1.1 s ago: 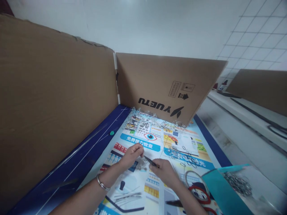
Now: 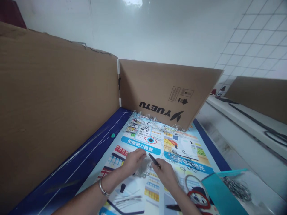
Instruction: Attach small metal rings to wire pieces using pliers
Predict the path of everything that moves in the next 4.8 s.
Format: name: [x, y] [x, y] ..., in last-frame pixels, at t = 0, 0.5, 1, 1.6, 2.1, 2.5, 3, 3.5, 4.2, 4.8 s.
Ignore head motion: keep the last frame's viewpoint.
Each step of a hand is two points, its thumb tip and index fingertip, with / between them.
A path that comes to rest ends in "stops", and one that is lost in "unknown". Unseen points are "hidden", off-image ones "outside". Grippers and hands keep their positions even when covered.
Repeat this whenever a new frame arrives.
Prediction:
silver beaded wire piece: [143, 171] [145, 175] [144, 174] [145, 173] [148, 176] stops
silver beaded wire piece: [132, 127] [132, 127] [132, 127] [132, 127] [135, 126] [140, 136] [147, 150] [148, 145] [146, 148] [146, 154]
left hand: [144, 156]/[147, 158] [146, 163]/[149, 163] [144, 162]/[148, 162] [141, 154]/[142, 156] [135, 130]/[138, 127] [140, 140]/[140, 133] [139, 153]/[146, 147] [140, 150]/[140, 136] [137, 145]/[138, 143] [139, 150]/[139, 150]
right hand: [154, 164]/[154, 167] [151, 163]/[150, 166] [151, 163]/[151, 166] [151, 165]/[150, 165] [150, 165]/[149, 160] [156, 158]/[154, 153] [150, 156]/[148, 145] [154, 151]/[156, 146] [154, 154]/[153, 150] [157, 155]/[156, 152]

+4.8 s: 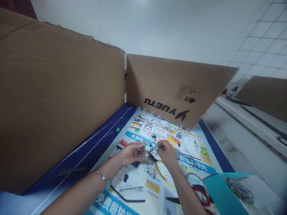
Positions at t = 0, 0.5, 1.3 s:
left hand: [143, 145]/[143, 145] [140, 142]/[137, 144] [140, 146]/[137, 147]
right hand: [160, 151]/[159, 148] [156, 155]/[159, 153] [154, 159]/[160, 134]

